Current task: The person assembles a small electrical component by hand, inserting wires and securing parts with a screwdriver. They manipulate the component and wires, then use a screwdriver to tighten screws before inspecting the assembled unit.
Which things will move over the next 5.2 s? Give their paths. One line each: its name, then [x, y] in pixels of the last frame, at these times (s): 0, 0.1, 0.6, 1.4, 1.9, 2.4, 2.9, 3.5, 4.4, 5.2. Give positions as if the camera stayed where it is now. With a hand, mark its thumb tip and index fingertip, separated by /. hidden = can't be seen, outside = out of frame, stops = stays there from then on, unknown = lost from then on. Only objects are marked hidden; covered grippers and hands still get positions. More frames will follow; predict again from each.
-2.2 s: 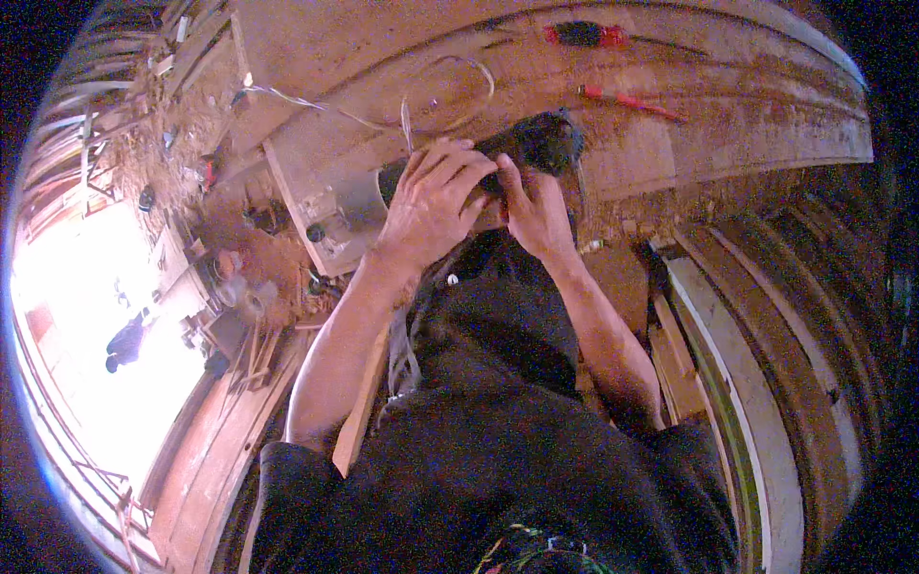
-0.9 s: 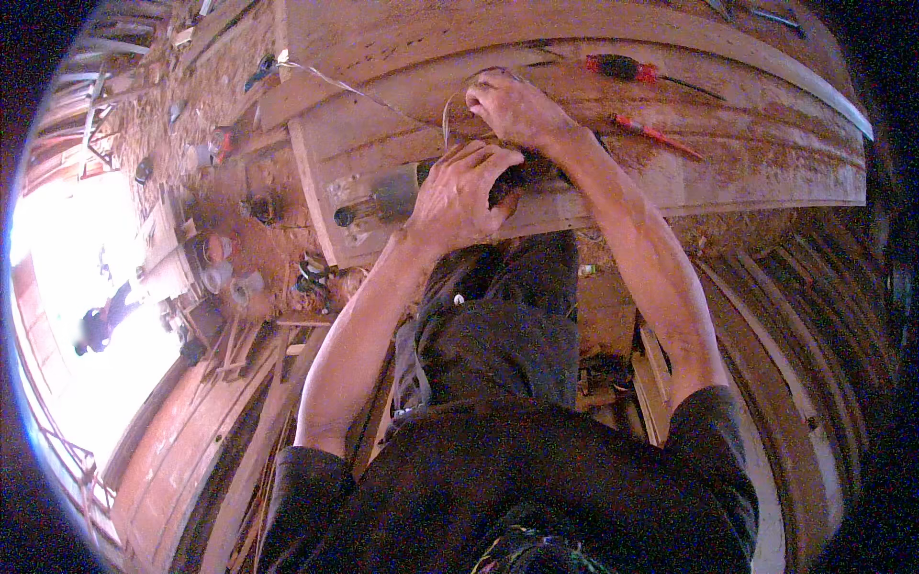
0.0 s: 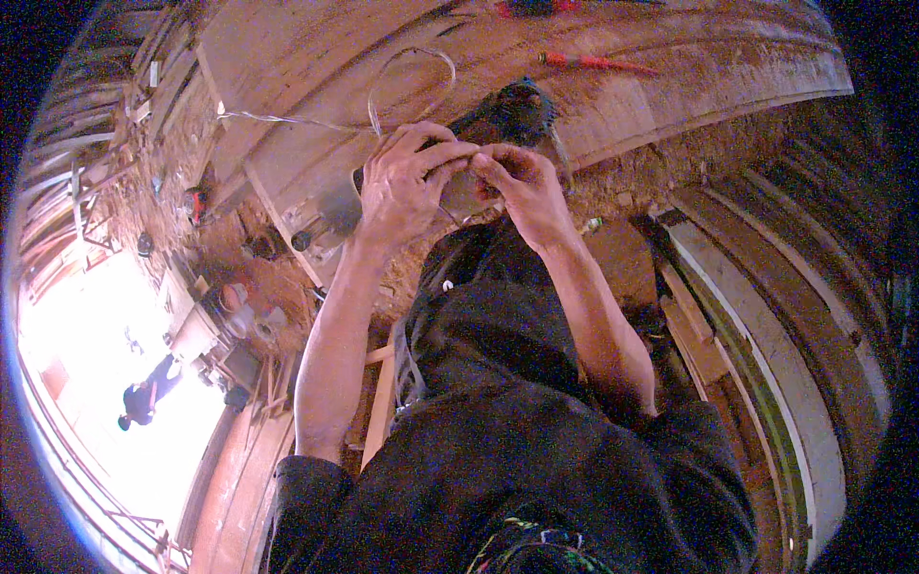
left hand: [462, 163]/[467, 150] [460, 165]/[465, 152] [454, 161]/[455, 149] [455, 159]/[452, 146] [451, 157]/[456, 141] [444, 143]/[450, 128] [423, 140]/[452, 128] [430, 132]/[444, 118] [445, 135]/[467, 133] [445, 165]/[456, 142]
right hand: [477, 157]/[472, 161] [474, 160]/[468, 164] [481, 156]/[476, 156] [471, 153]/[468, 152] [467, 154]/[457, 166] [472, 166]/[465, 178] [464, 164]/[454, 172] [444, 167]/[443, 169] [451, 162]/[453, 164] [453, 160]/[445, 164]

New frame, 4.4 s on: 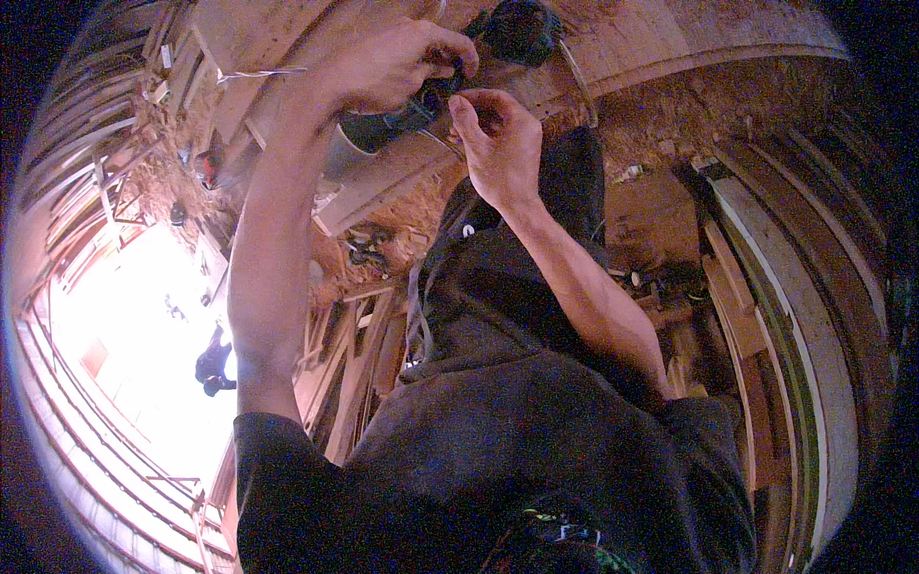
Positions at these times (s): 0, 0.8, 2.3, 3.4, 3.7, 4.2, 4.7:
left hand: [442, 71]/[468, 68] [444, 104]/[454, 78] [445, 75]/[453, 65] [455, 67]/[450, 58] [464, 68]/[456, 60] [478, 70]/[464, 57] [439, 94]/[469, 57]

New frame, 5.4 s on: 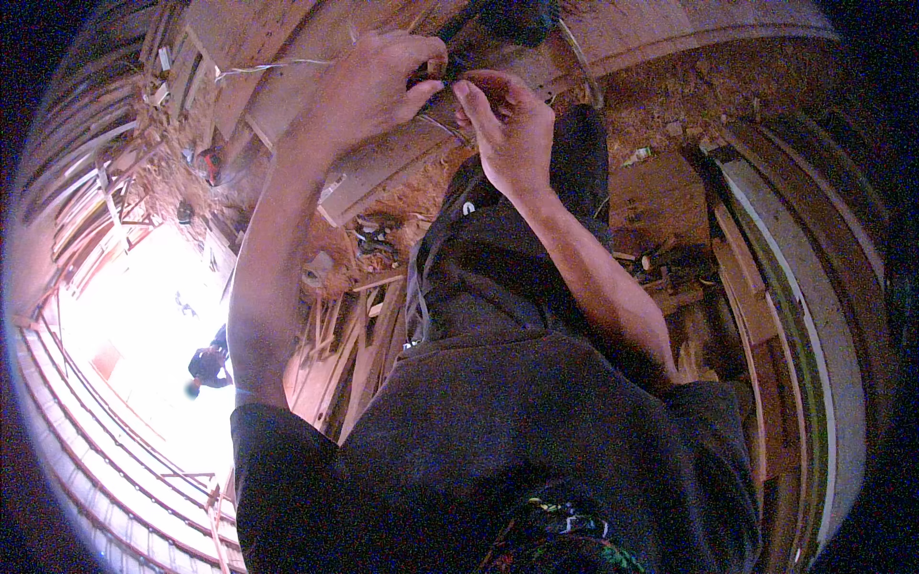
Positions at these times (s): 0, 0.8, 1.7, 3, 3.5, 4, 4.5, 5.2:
short thin lead wire: [449, 86] [458, 89] [470, 84] hidden hidden hidden [459, 98] [453, 102]
left hand: [435, 84]/[435, 61] [446, 73]/[439, 58] [459, 70]/[485, 37] [468, 57]/[483, 34] [482, 67]/[486, 46] [466, 69]/[479, 51] [459, 69]/[464, 44] [448, 67]/[460, 46]
right hand: [461, 88]/[464, 86] [473, 89]/[466, 81] [482, 87]/[480, 82] [475, 84]/[476, 81] [478, 95]/[484, 85] [477, 97]/[479, 91] [466, 101]/[462, 103] [457, 110]/[463, 105]

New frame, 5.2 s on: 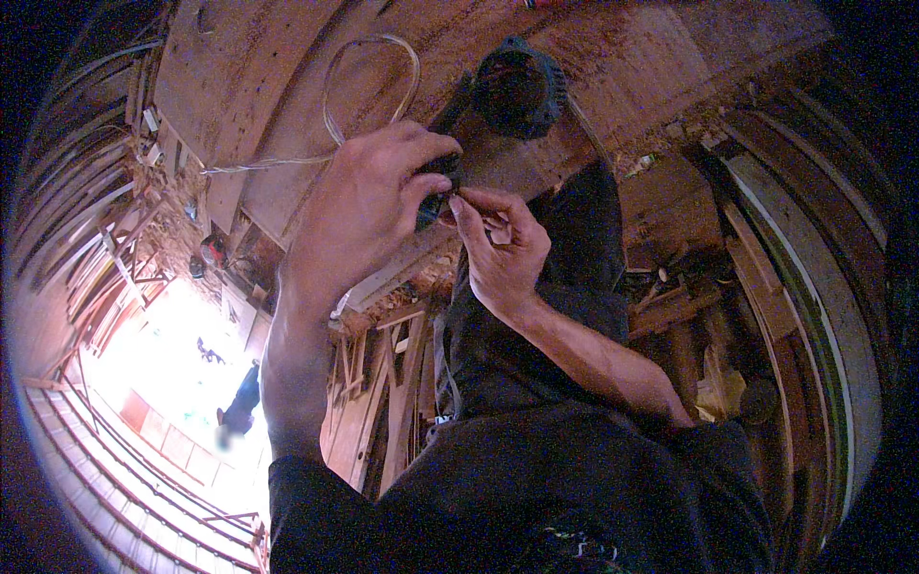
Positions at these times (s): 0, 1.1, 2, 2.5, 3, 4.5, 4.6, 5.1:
red and black screwdriver: hidden hidden hidden hidden hidden outside outside [459, 363]

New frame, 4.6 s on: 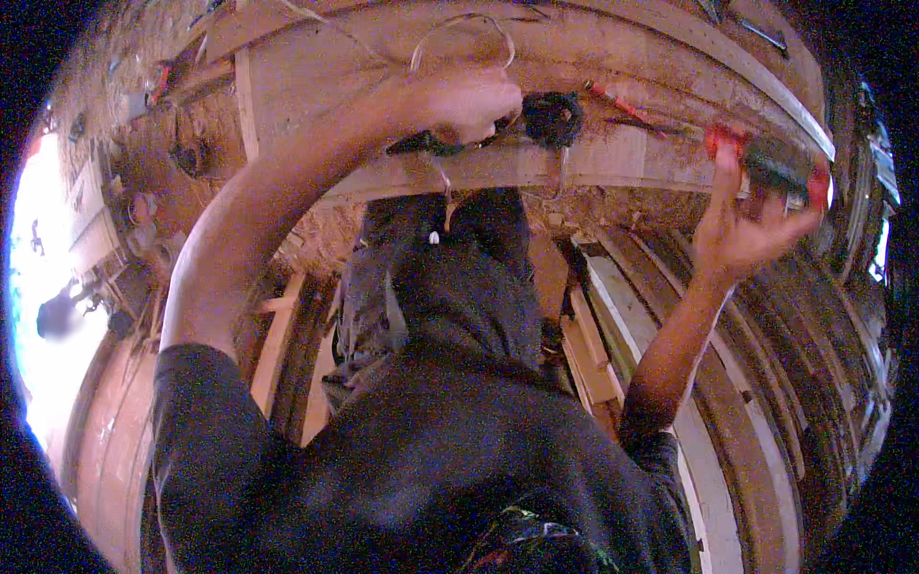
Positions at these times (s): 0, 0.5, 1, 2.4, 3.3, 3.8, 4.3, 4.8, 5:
red and black screwdriver: [738, 149] [620, 209] [605, 195] [516, 197] [517, 222] [636, 249] [705, 238] [714, 240] [721, 210]
left hand: [483, 127]/[501, 120] [484, 119]/[497, 115] [489, 119]/[504, 112] [499, 125]/[507, 119] [495, 128]/[512, 113] [490, 125]/[508, 110] [493, 139]/[510, 116] [523, 127]/[538, 118] [500, 97]/[506, 92]
right hand: [711, 137]/[799, 148] [589, 201]/[742, 236] [583, 191]/[728, 218] [538, 216]/[613, 143] [529, 236]/[581, 214] [675, 273]/[750, 255] [736, 263]/[762, 263] [751, 268]/[768, 267] [739, 236]/[739, 241]

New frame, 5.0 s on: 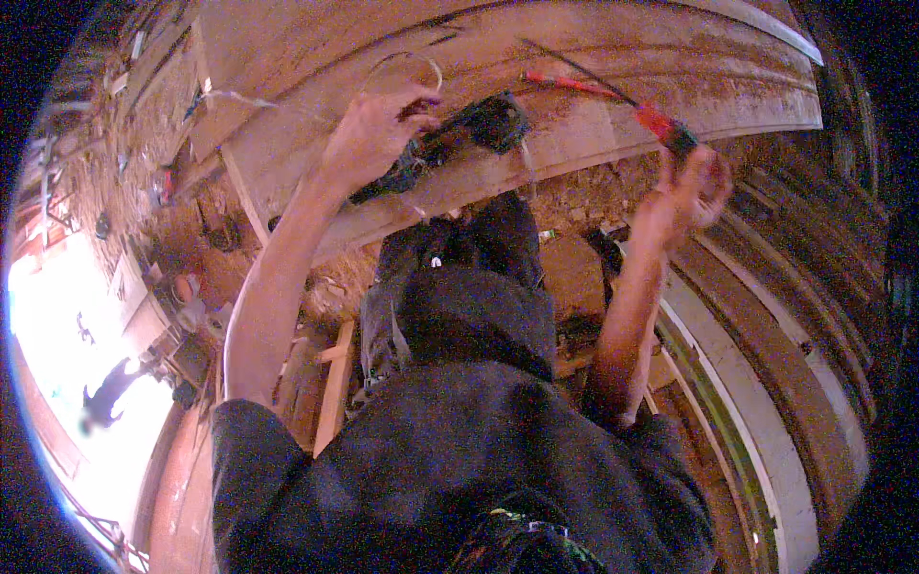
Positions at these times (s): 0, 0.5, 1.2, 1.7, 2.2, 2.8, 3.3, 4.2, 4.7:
red and black screwdriver: [666, 131] [599, 96] [592, 91] stops
tiny metal screw: [470, 139] [466, 172] [459, 217] hidden hidden hidden hidden hidden hidden
left hand: [425, 115]/[431, 108] [401, 166]/[403, 157] [451, 213]/[460, 225] [431, 187]/[435, 188] [431, 192]/[436, 190] [437, 190]/[441, 190] [439, 190]/[446, 193] [441, 183]/[447, 189] [438, 183]/[444, 187]
right hand: [696, 149]/[704, 155] [610, 107]/[631, 115] [465, 220]/[464, 208] [466, 172]/[468, 171] [454, 167]/[451, 167] [457, 171]/[454, 173] [460, 172]/[460, 181] [463, 177]/[462, 178] [464, 180]/[467, 173]

